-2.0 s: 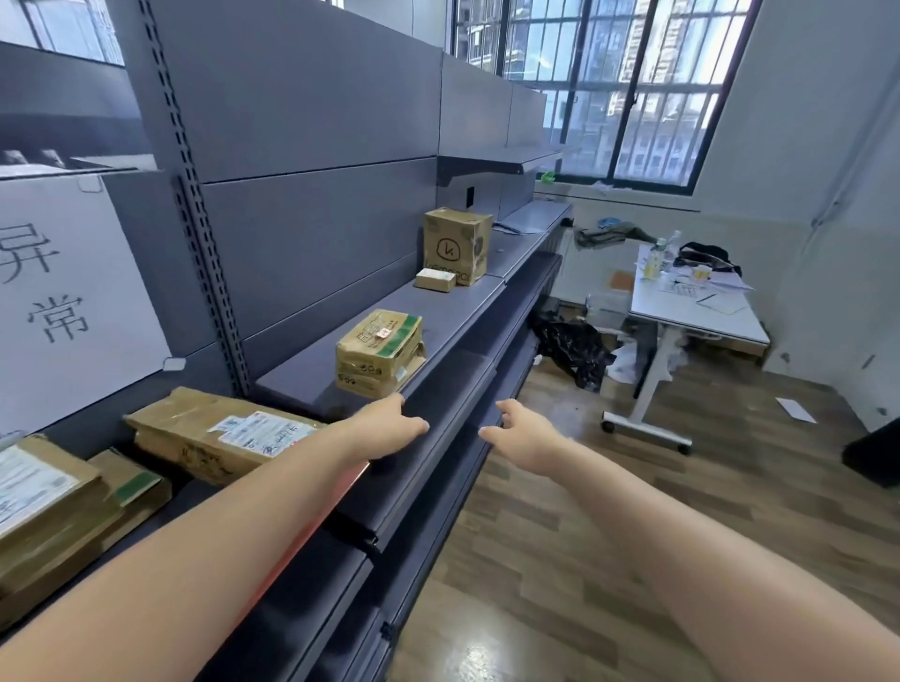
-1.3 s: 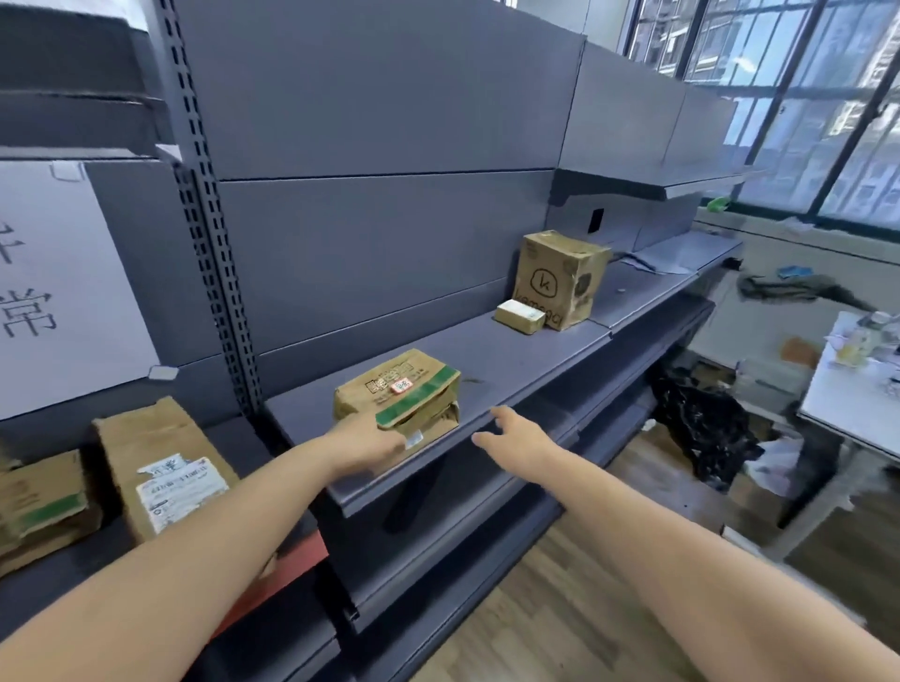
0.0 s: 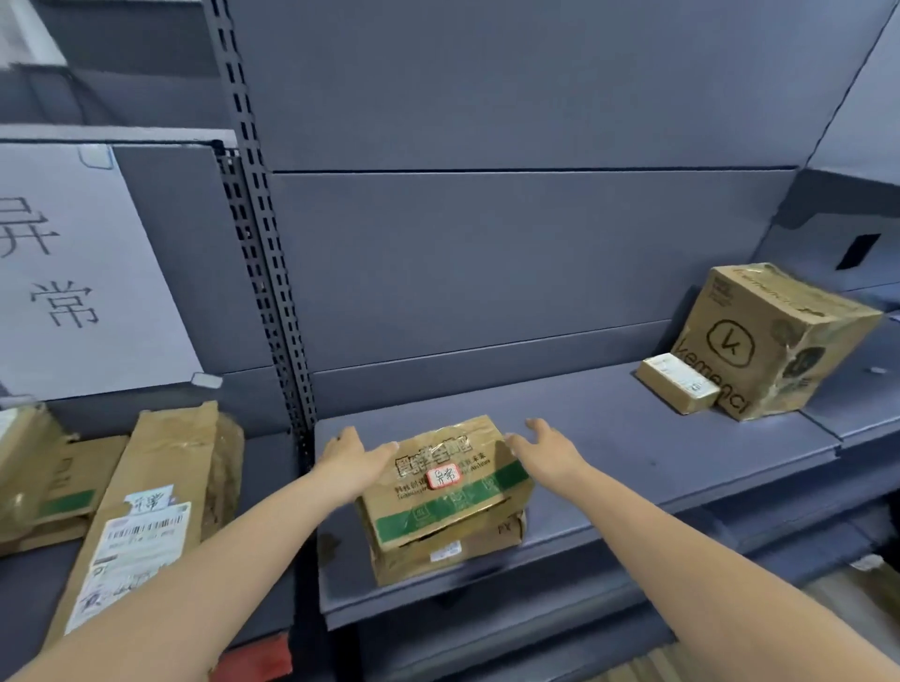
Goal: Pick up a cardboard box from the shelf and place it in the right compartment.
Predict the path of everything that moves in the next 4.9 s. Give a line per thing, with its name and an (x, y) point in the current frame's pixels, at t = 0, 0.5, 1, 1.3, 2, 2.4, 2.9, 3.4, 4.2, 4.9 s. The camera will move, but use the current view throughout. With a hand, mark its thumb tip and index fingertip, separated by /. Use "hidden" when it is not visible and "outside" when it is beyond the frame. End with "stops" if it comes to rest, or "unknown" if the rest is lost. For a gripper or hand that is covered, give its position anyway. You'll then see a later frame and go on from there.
cardboard box with green stripe: (442, 481) (437, 481) (437, 480) (441, 479) (452, 488) (452, 481) (369, 470) (173, 487) outside outside
left hand: (396, 436)/(348, 420) (394, 466)/(343, 457) (388, 491)/(369, 502) (391, 492)/(370, 482) (391, 501)/(354, 476) (384, 502)/(341, 471) (287, 492)/(240, 458) (55, 510)/(15, 459) outside outside
right hand: (509, 431)/(527, 417) (490, 447)/(492, 448) (490, 448)/(491, 453) (493, 448)/(493, 454) (515, 459)/(511, 449) (518, 458)/(514, 434) (443, 447)/(445, 427) (269, 467)/(302, 439) (102, 450)/(137, 412) outside

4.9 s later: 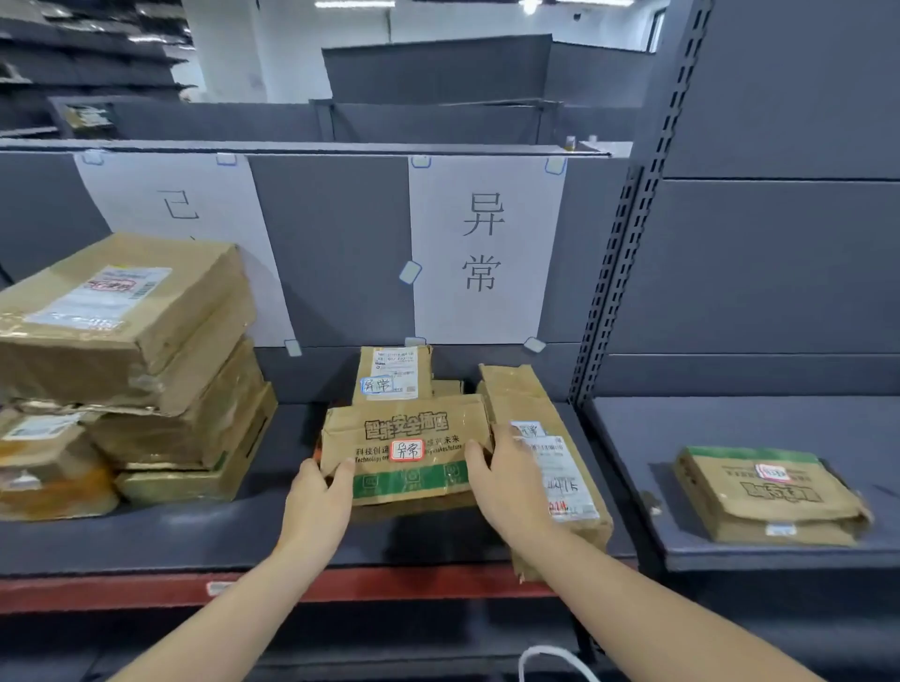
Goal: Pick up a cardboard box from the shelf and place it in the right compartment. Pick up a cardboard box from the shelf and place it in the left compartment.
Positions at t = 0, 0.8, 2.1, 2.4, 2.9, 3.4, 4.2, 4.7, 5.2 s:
cardboard box with green stripe: (406, 451) (397, 485) (407, 481) stops
cardboard box with green stripe and torn edge: (771, 492) (771, 492) (771, 492) (771, 492) (771, 492) (764, 499) (752, 457) (702, 411) (606, 398)
left hand: (347, 456)/(339, 467) (336, 481)/(342, 496) (453, 405)/(426, 361) (599, 418)/(574, 385) (721, 459)/(665, 441) (746, 483)/(675, 468) (730, 457)/(668, 440) (669, 408)/(614, 393) (577, 397)/(540, 382)
right hand: (472, 439)/(476, 444) (446, 498)/(468, 461) (525, 414)/(535, 385) (657, 438)/(664, 409) (818, 477)/(817, 451) (820, 488)/(844, 487) (816, 452)/(821, 459) (769, 409)/(779, 425) (668, 395)/(690, 411)

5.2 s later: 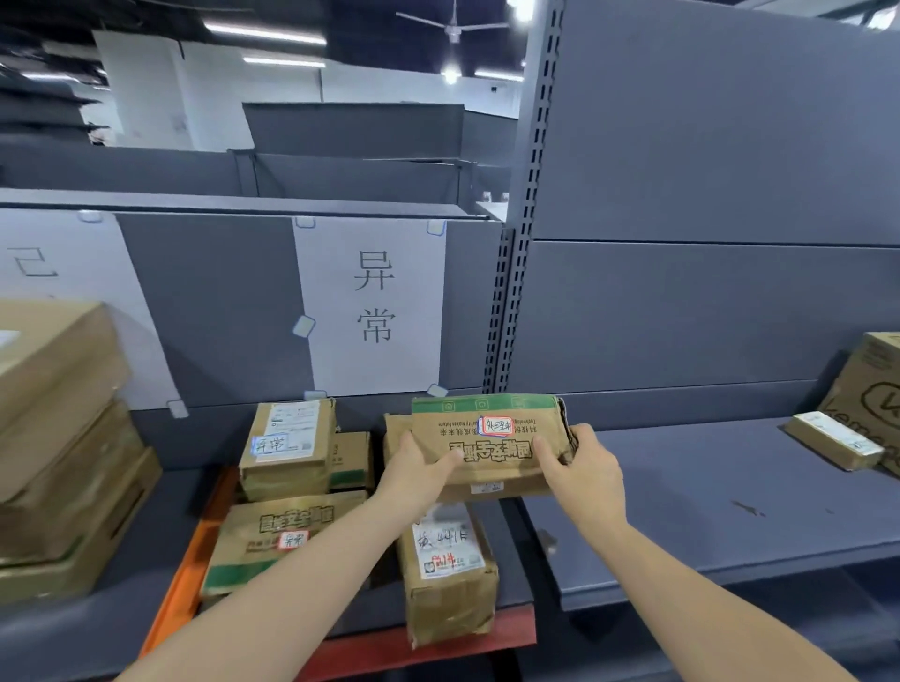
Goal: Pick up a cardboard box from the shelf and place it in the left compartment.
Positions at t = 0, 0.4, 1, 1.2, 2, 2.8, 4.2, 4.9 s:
cardboard box with green stripe and torn edge: (487, 444) (416, 456) (339, 482) (310, 502) (43, 640) outside outside outside
left hand: (457, 446)/(427, 432) (380, 460)/(356, 441) (294, 486)/(268, 461) (259, 511)/(233, 494) outside outside outside outside
right hand: (541, 437)/(561, 451) (471, 449)/(492, 461) (394, 471)/(420, 487) (368, 494)/(407, 474) (120, 623)/(192, 595) outside outside outside

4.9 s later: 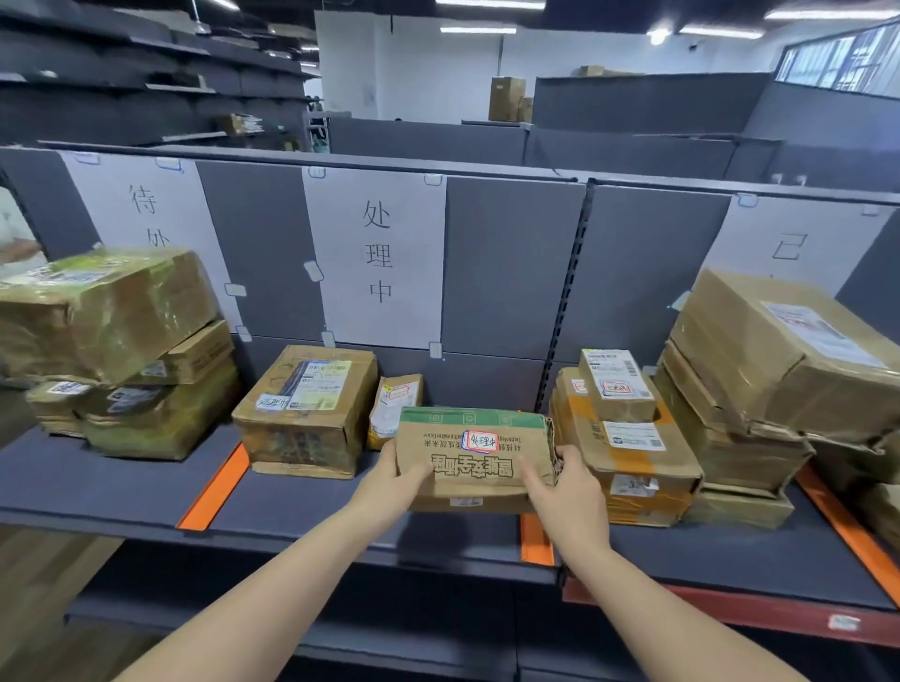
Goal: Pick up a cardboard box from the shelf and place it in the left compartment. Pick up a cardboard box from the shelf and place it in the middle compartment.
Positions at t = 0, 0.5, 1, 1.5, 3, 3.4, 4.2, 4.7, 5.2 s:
cardboard box with green stripe and torn edge: (474, 456) (434, 391) (339, 363) (313, 361) (298, 358) (298, 358) hidden hidden hidden
left hand: (427, 457)/(410, 434) (387, 384)/(382, 371) (293, 345)/(286, 346) (271, 338)/(267, 346) (381, 337)/(372, 334) (516, 387)/(496, 373) outside outside outside
right hand: (520, 454)/(547, 451) (471, 388)/(494, 395) (371, 361)/(391, 367) (340, 357)/(362, 363) (474, 373)/(492, 369) (607, 436)/(618, 429) outside outside outside

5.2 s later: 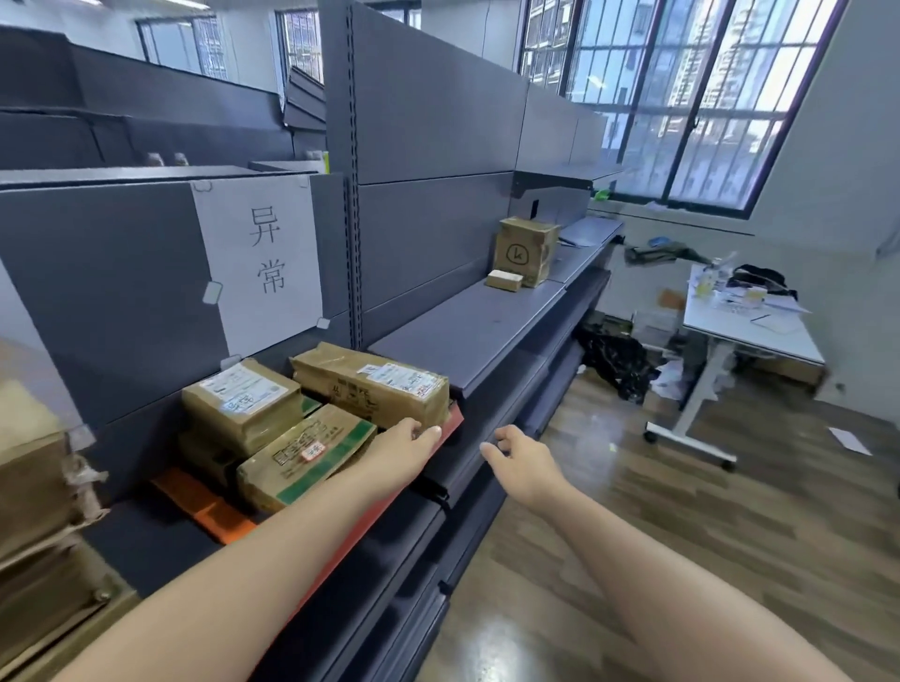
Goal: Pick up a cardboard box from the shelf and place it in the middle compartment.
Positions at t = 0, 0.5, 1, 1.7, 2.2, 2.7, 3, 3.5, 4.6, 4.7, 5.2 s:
small cardboard box with white label: (503, 280) (503, 280) (503, 280) (503, 280) (503, 280) (503, 280) (503, 280) (507, 280) (492, 295) (493, 294) (499, 291)
left hand: (437, 423)/(425, 425) (514, 366)/(502, 373) (510, 314)/(495, 320) (514, 290)/(499, 296) (534, 278)/(519, 285) (532, 272)/(517, 276) (518, 260)/(508, 265) (510, 262)/(503, 267) (508, 289)/(491, 292) (508, 288)/(492, 292) (510, 288)/(495, 284)
right hand: (486, 439)/(496, 429) (547, 372)/(545, 369) (537, 325)/(537, 328) (532, 294)/(535, 298) (553, 277)/(553, 280) (548, 275)/(548, 279) (540, 265)/(541, 268) (528, 265)/(527, 266) (519, 280)/(513, 280) stops

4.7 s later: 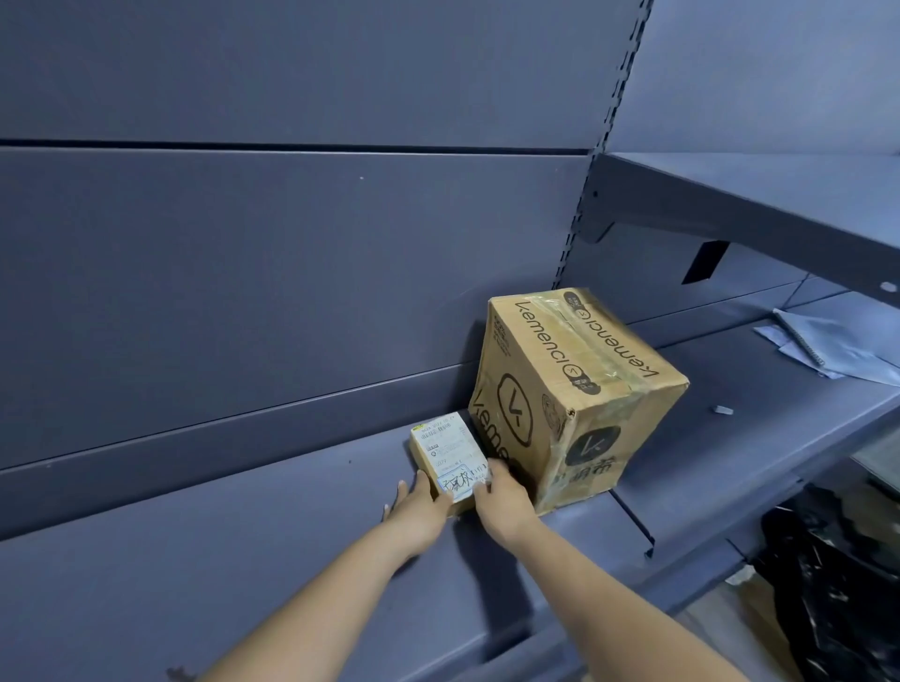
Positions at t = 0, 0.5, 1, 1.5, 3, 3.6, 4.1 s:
small cardboard box with white label: (449, 457) (461, 458) (459, 464) (397, 476) outside outside outside
left hand: (444, 488)/(415, 467) (444, 494)/(428, 454) (456, 504)/(431, 455) (372, 534)/(363, 479) outside outside unknown
right hand: (484, 483)/(481, 465) (482, 505)/(485, 477) (477, 513)/(480, 465) (412, 538)/(412, 486) outside outside unknown

